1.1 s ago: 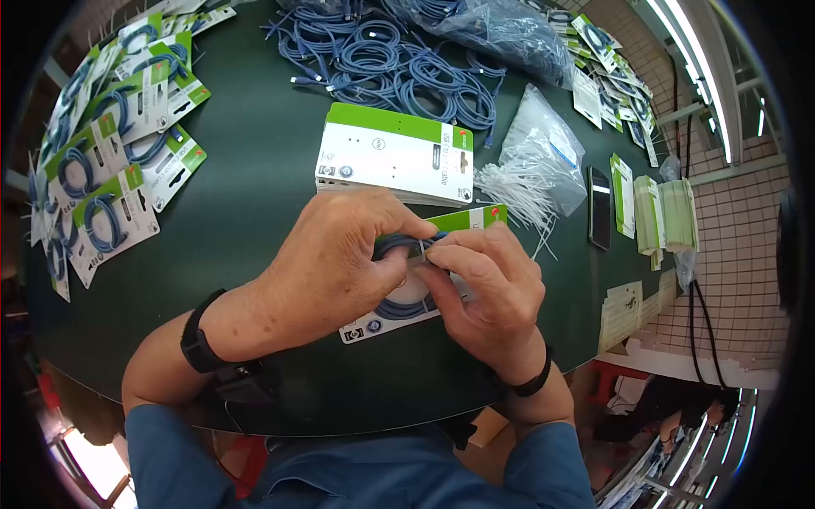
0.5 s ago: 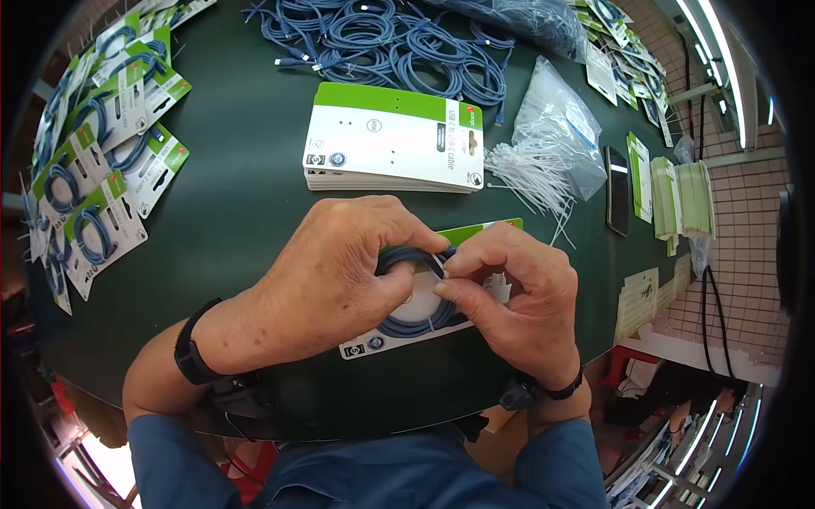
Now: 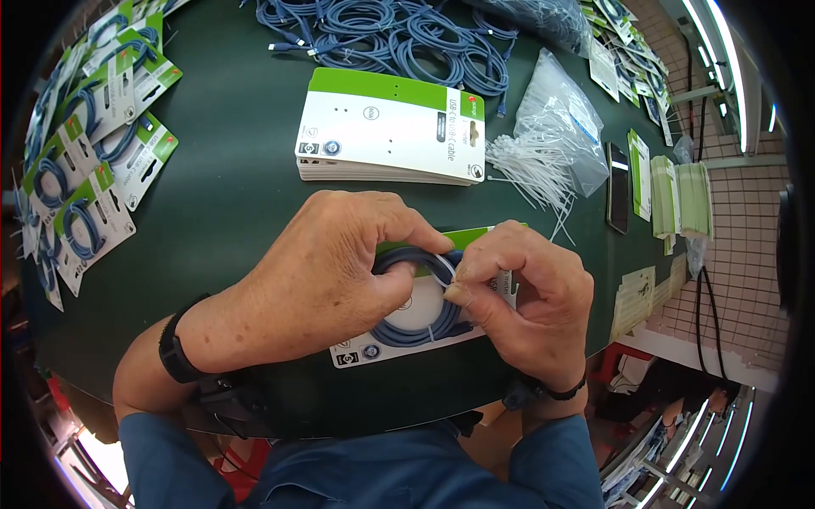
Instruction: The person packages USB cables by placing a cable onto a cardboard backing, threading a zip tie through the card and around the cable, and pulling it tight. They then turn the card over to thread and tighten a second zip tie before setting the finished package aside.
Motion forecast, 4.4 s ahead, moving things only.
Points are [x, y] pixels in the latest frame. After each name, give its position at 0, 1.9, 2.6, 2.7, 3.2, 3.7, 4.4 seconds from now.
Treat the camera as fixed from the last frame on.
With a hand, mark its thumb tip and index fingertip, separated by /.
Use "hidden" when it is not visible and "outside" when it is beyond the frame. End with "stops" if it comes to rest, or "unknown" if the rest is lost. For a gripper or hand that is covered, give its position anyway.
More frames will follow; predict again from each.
green and white card with coiled blue cable: [424, 296] [495, 280] [483, 268] [485, 271] [488, 282] stops
white zip tie: [450, 271] [548, 247] [522, 227] [527, 235] [550, 269] [547, 248] [535, 243]
left hand: [396, 270]/[435, 248] [461, 226]/[520, 203] [449, 220]/[504, 194] [450, 224]/[503, 198] [454, 238]/[509, 213] [463, 225]/[505, 200] [465, 227]/[506, 203]
right hand: [449, 295]/[466, 280] [530, 273]/[578, 281] [507, 270]/[542, 251] [507, 276]/[544, 258] [524, 313]/[568, 296] [521, 281]/[563, 285] [511, 270]/[543, 294]

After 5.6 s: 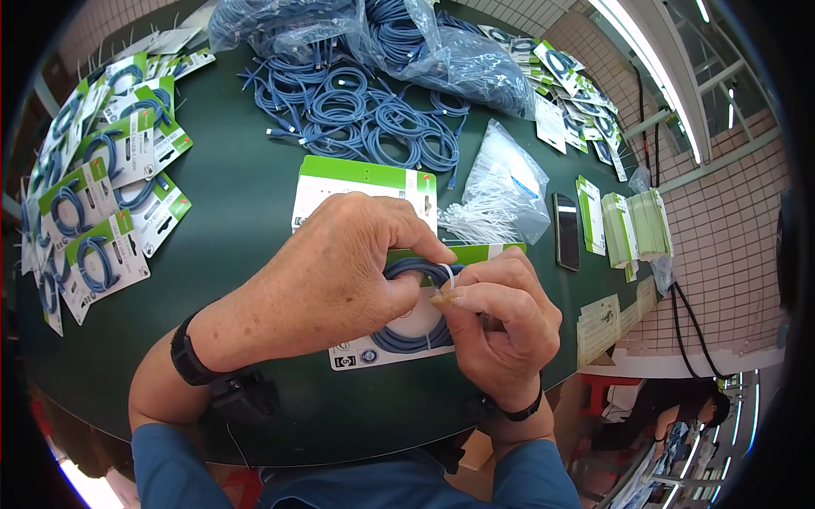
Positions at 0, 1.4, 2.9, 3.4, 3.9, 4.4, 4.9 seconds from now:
green and white card with coiled blue cable: [423, 305] [361, 299] [393, 258] [458, 331] [466, 328] [449, 327] [427, 217]
white zip tie: [450, 276] hidden hidden hidden [426, 283] [422, 292] [372, 218]
left hand: [404, 279]/[440, 260] [371, 250]/[374, 232] [366, 234]/[373, 208] [433, 317]/[466, 295] [433, 337]/[461, 312] [407, 323]/[434, 308] [392, 229]/[392, 201]
right hand: [436, 295]/[458, 296] [424, 303]/[440, 298] [420, 286]/[440, 274] [445, 270]/[450, 270] [448, 276]/[449, 275] [443, 276]/[446, 279] [490, 244]/[459, 223]

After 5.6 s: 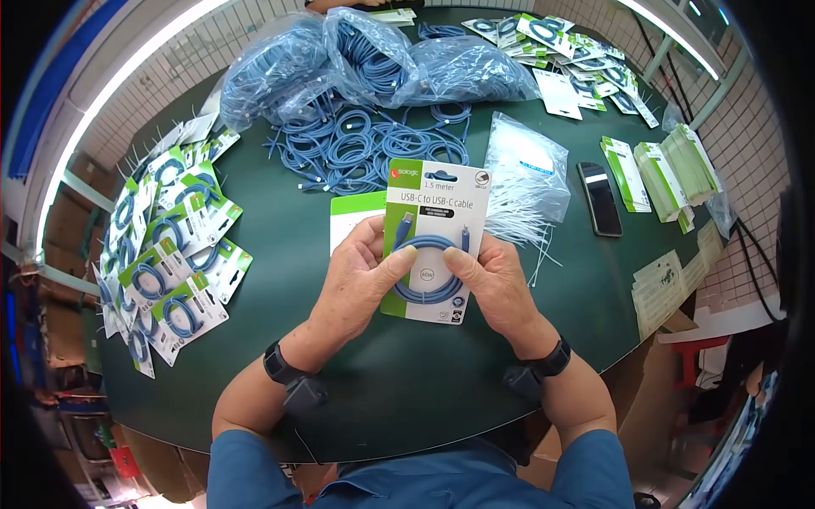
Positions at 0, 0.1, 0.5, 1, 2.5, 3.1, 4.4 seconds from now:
green and white card with coiled blue cable: [432, 243] [430, 243] [448, 232] [461, 229] [432, 286] [431, 260] [408, 272]
left hand: [413, 247]/[415, 230] [413, 239]/[418, 225] [420, 223]/[435, 213] [437, 271]/[440, 224] [412, 298]/[430, 261] [400, 248]/[395, 225] [388, 284]/[391, 257]
right hand: [446, 253]/[431, 239] [441, 259]/[430, 245] [464, 245]/[451, 228] [487, 224]/[465, 214] [441, 304]/[442, 253] [447, 275]/[457, 244] [425, 292]/[429, 256]

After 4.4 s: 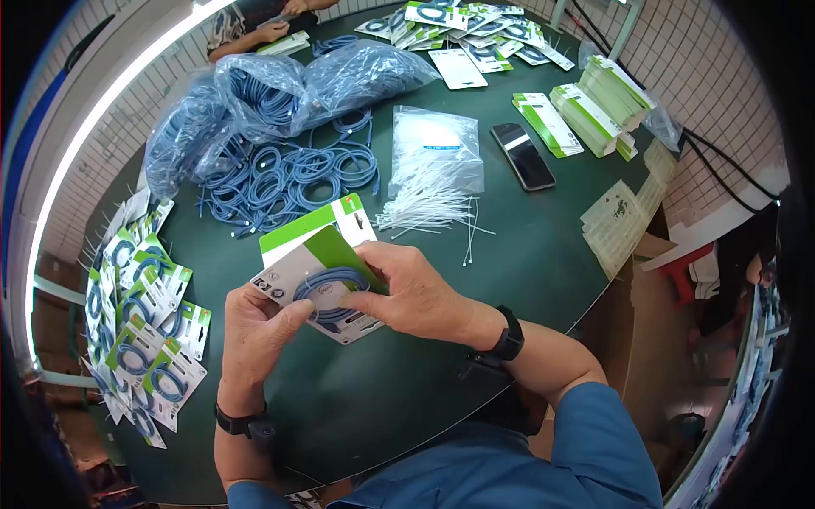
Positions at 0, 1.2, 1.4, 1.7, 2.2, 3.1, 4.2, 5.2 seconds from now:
green and white card with coiled blue cable: [325, 288] [372, 310] [377, 310] [336, 292] [362, 278] [316, 259] [305, 259] [302, 263]
white zip tie: hidden hidden hidden hidden hidden [326, 224] [319, 210] [327, 212]
white zip tie: hidden hidden hidden hidden hidden [400, 231] [390, 228] [367, 321]
left hand: [306, 303]/[307, 278] [341, 320]/[345, 309] [336, 326]/[345, 307] [299, 310]/[297, 287] [361, 299]/[363, 277] [338, 286]/[312, 277] [331, 287]/[307, 280] unknown
right hand: [347, 301]/[341, 267] [407, 219]/[408, 219] [409, 222]/[411, 222] [407, 219]/[409, 215] [413, 208]/[415, 203] [396, 226]/[389, 219] [392, 230]/[390, 224] [351, 323]/[344, 314]

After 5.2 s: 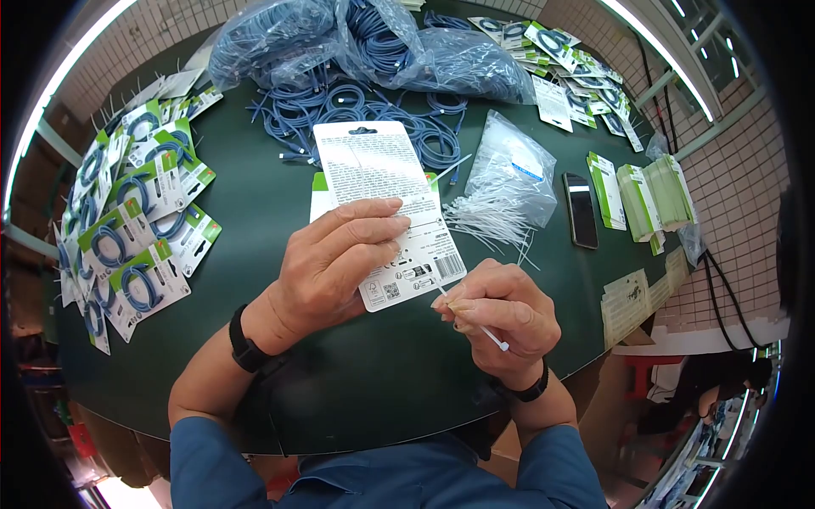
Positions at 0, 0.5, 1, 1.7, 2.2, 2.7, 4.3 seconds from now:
green and white card with coiled blue cable: [398, 228] [398, 230] [395, 320] [429, 303] [409, 290] [417, 286] [411, 279]
white zip tie: [452, 189] [459, 194] [383, 256] hidden hidden hidden hidden
white zip tie: [474, 321] [464, 313] [479, 342] [414, 335] [410, 280] [427, 275] [423, 317]
right hand: [449, 316]/[454, 307] [439, 299]/[439, 293] [455, 352]/[455, 332] [485, 258]/[481, 238] [421, 284]/[402, 285] [427, 277]/[425, 275] [406, 336]/[414, 326]

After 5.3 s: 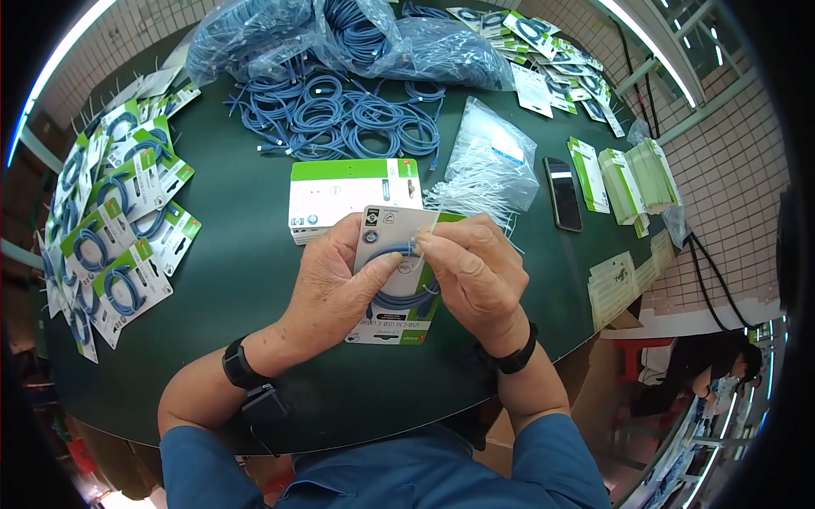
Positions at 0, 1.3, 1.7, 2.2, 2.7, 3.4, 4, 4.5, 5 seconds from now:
green and white card with coiled blue cable: [397, 276] [403, 273] [403, 274] [403, 268] [402, 271] [433, 295] [432, 303] [410, 303] [375, 262]
white zip tie: [415, 247] [417, 266] [416, 267] [421, 273] [422, 272] [433, 291] [434, 260] [425, 250] hidden
left hand: [398, 257]/[401, 228] [396, 256]/[399, 226] [397, 256]/[401, 226] [403, 268]/[403, 234] [400, 264]/[400, 230] [419, 295]/[421, 255] [419, 302]/[419, 260] [418, 301]/[407, 255] [370, 217]/[359, 191]
right hand: [424, 249]/[422, 239] [425, 269]/[428, 270] [424, 265]/[428, 266] [422, 257]/[422, 252] [425, 256]/[419, 249] [445, 242]/[430, 246] [434, 241]/[441, 245] [434, 230]/[452, 230] [407, 247]/[400, 235]

